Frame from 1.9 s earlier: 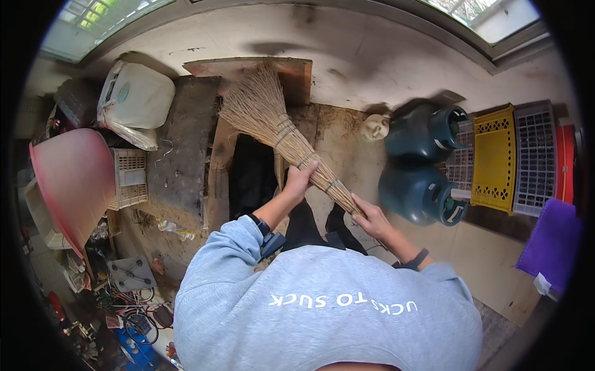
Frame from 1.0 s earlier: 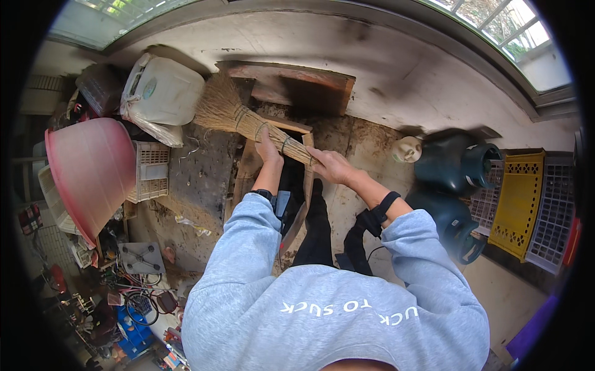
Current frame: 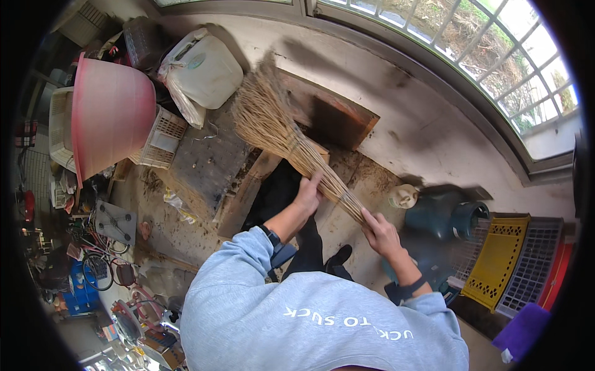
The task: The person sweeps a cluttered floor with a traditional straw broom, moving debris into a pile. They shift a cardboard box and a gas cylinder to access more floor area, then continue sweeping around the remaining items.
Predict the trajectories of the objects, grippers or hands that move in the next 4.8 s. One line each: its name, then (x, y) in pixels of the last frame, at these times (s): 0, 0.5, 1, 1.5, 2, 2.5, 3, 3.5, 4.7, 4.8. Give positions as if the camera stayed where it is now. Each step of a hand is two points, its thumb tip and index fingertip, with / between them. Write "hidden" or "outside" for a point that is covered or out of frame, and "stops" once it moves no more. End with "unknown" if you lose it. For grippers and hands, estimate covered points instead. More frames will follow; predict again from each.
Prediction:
straw broom: (302, 156) (351, 143) (388, 244) (396, 199) (382, 197) (383, 217) (402, 254) (400, 258) (395, 198) (390, 198)
left hand: (320, 170)/(324, 169) (365, 152)/(368, 156) (393, 262)/(392, 262) (346, 213)/(341, 211) (330, 201)/(327, 200) (352, 216)/(348, 213) (380, 226)/(375, 222) (359, 228)/(356, 225) (307, 227)/(304, 226) (309, 226)/(306, 225)
right hand: (367, 229)/(365, 209) (394, 215)/(397, 193) (382, 317)/(388, 299) (402, 252)/(410, 234) (384, 236)/(391, 221) (375, 244)/(383, 235) (400, 266)/(398, 267) (400, 277)/(400, 279) (389, 212)/(387, 214) (383, 202)/(380, 205)

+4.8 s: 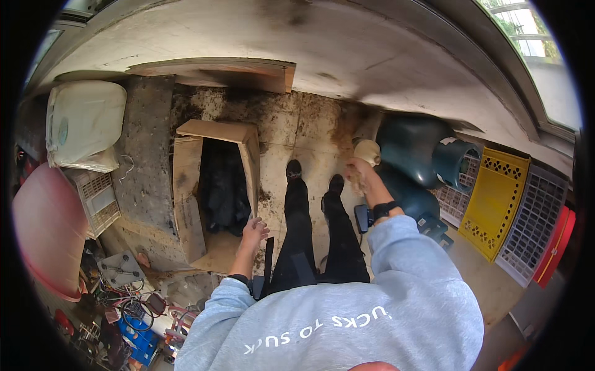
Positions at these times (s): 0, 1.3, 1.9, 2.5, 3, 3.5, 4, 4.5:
straw broom: (348, 153) (293, 162) (331, 156) (327, 131) (316, 156) (332, 137) (261, 112) (261, 112)
open cardboard box with dark clothes: (218, 188) (218, 188) (218, 188) (218, 188) (218, 188) (218, 188) (218, 188) (206, 225)
left hand: (263, 223)/(261, 219) (256, 218)/(255, 213) (251, 217)/(250, 213) (276, 237)/(274, 234) (266, 239)/(268, 237) (267, 239)/(271, 238) (236, 260)/(238, 265) (210, 268)/(213, 272)
right hand: (339, 161)/(338, 164) (310, 204)/(311, 186) (328, 179)/(330, 171) (337, 164)/(329, 146) (313, 188)/(307, 172) (322, 139)/(315, 141) (265, 148)/(269, 149) (245, 201)/(249, 196)

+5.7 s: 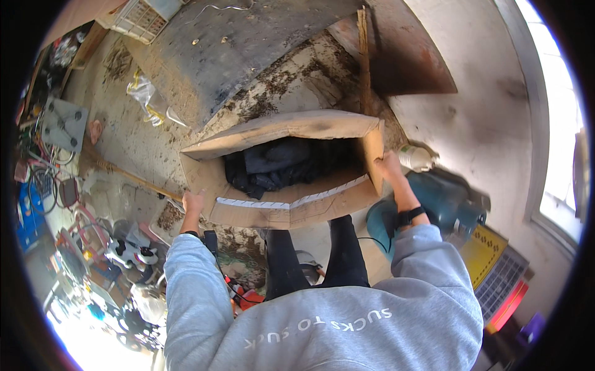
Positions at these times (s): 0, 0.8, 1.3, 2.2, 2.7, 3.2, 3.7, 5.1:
open cardboard box with dark clothes: (288, 169) (311, 222) (328, 226) (287, 219) (292, 224) (294, 218) (297, 217) (295, 201)
left hand: (203, 190)/(192, 194) (253, 196)/(244, 192) (311, 213)/(313, 205) (216, 238)/(204, 226) (318, 235)/(305, 226) (361, 210)/(351, 207) (345, 203)/(337, 201) (340, 203)/(334, 214)
right hand: (377, 159)/(380, 159) (348, 266)/(348, 264) (323, 278)/(323, 277) (341, 248)/(343, 245) (404, 227)/(404, 231) (419, 216)/(418, 212) (423, 178)/(421, 178) (365, 42)/(357, 36)

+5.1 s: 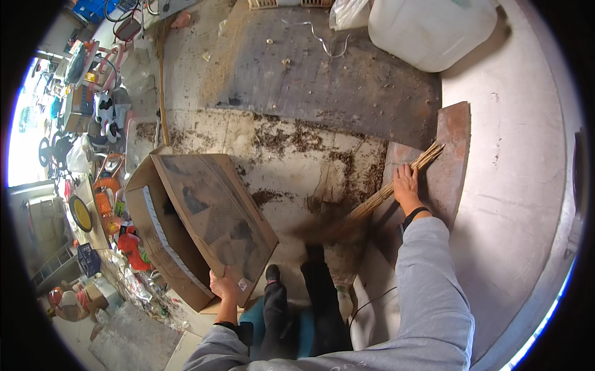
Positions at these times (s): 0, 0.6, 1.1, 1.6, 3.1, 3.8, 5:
straw broom: (367, 206) (374, 233) (301, 220) (285, 236) (293, 266) (332, 269) (238, 197)
open cardboard box with dark clothes: (200, 227) (195, 228) (187, 238) (179, 246) (176, 260) (184, 247) (166, 246)
left hand: (228, 268)/(217, 269) (222, 272)/(214, 271) (187, 288)/(185, 287) (182, 289)/(178, 288) (177, 286)/(176, 286) stops
right hand: (397, 182)/(398, 170) (409, 239)/(411, 229) (315, 296)/(323, 281) (270, 285)/(279, 266) (279, 309)/(289, 295) (315, 276)/(312, 279) (209, 224)/(208, 236)

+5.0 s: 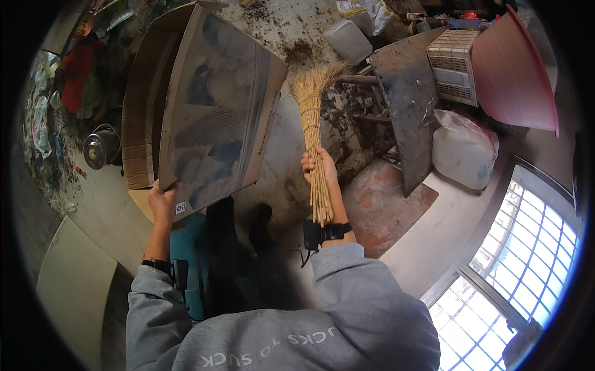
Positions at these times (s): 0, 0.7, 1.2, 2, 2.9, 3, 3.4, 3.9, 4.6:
straw broom: (311, 130) (326, 176) (335, 216) (343, 204) (331, 172) (324, 164) (342, 202) (316, 146) (314, 166)
open cardboard box with dark clothes: (205, 116) (224, 123) (222, 126) (224, 127) (227, 122) (226, 122) (222, 125) (227, 125) (223, 124)
left hand: (178, 183)/(171, 180) (192, 184)/(181, 181) (189, 184)/(176, 180) (193, 183)/(181, 178) (198, 182)/(187, 177) (199, 182)/(188, 177) (192, 182)/(181, 176) (197, 183)/(188, 176) (198, 184)/(188, 181)
right hand: (318, 146)/(310, 155) (315, 176)/(314, 181) (334, 219)/(332, 221) (333, 222)/(340, 219) (315, 184)/(319, 184) (312, 178)/(315, 176) (332, 226)/(337, 220) (304, 165)/(310, 160) (300, 173)/(300, 174)

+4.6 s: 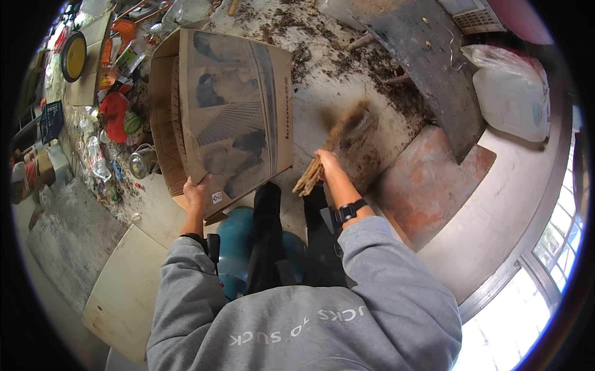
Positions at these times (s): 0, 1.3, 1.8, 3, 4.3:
straw broom: (332, 141) (353, 48) (347, 32) (335, 30) (220, 128)
open cardboard box with dark clothes: (223, 121) (256, 109) (247, 113) (313, 169) (306, 157)
left hand: (209, 175)/(203, 174) (326, 123)/(296, 113) (299, 104)/(298, 99) (364, 149)/(354, 146) (387, 126)/(401, 131)
right hand: (317, 151)/(320, 152) (386, 80)/(383, 62) (379, 41)/(371, 39) (384, 38)/(376, 36) (215, 121)/(221, 115)

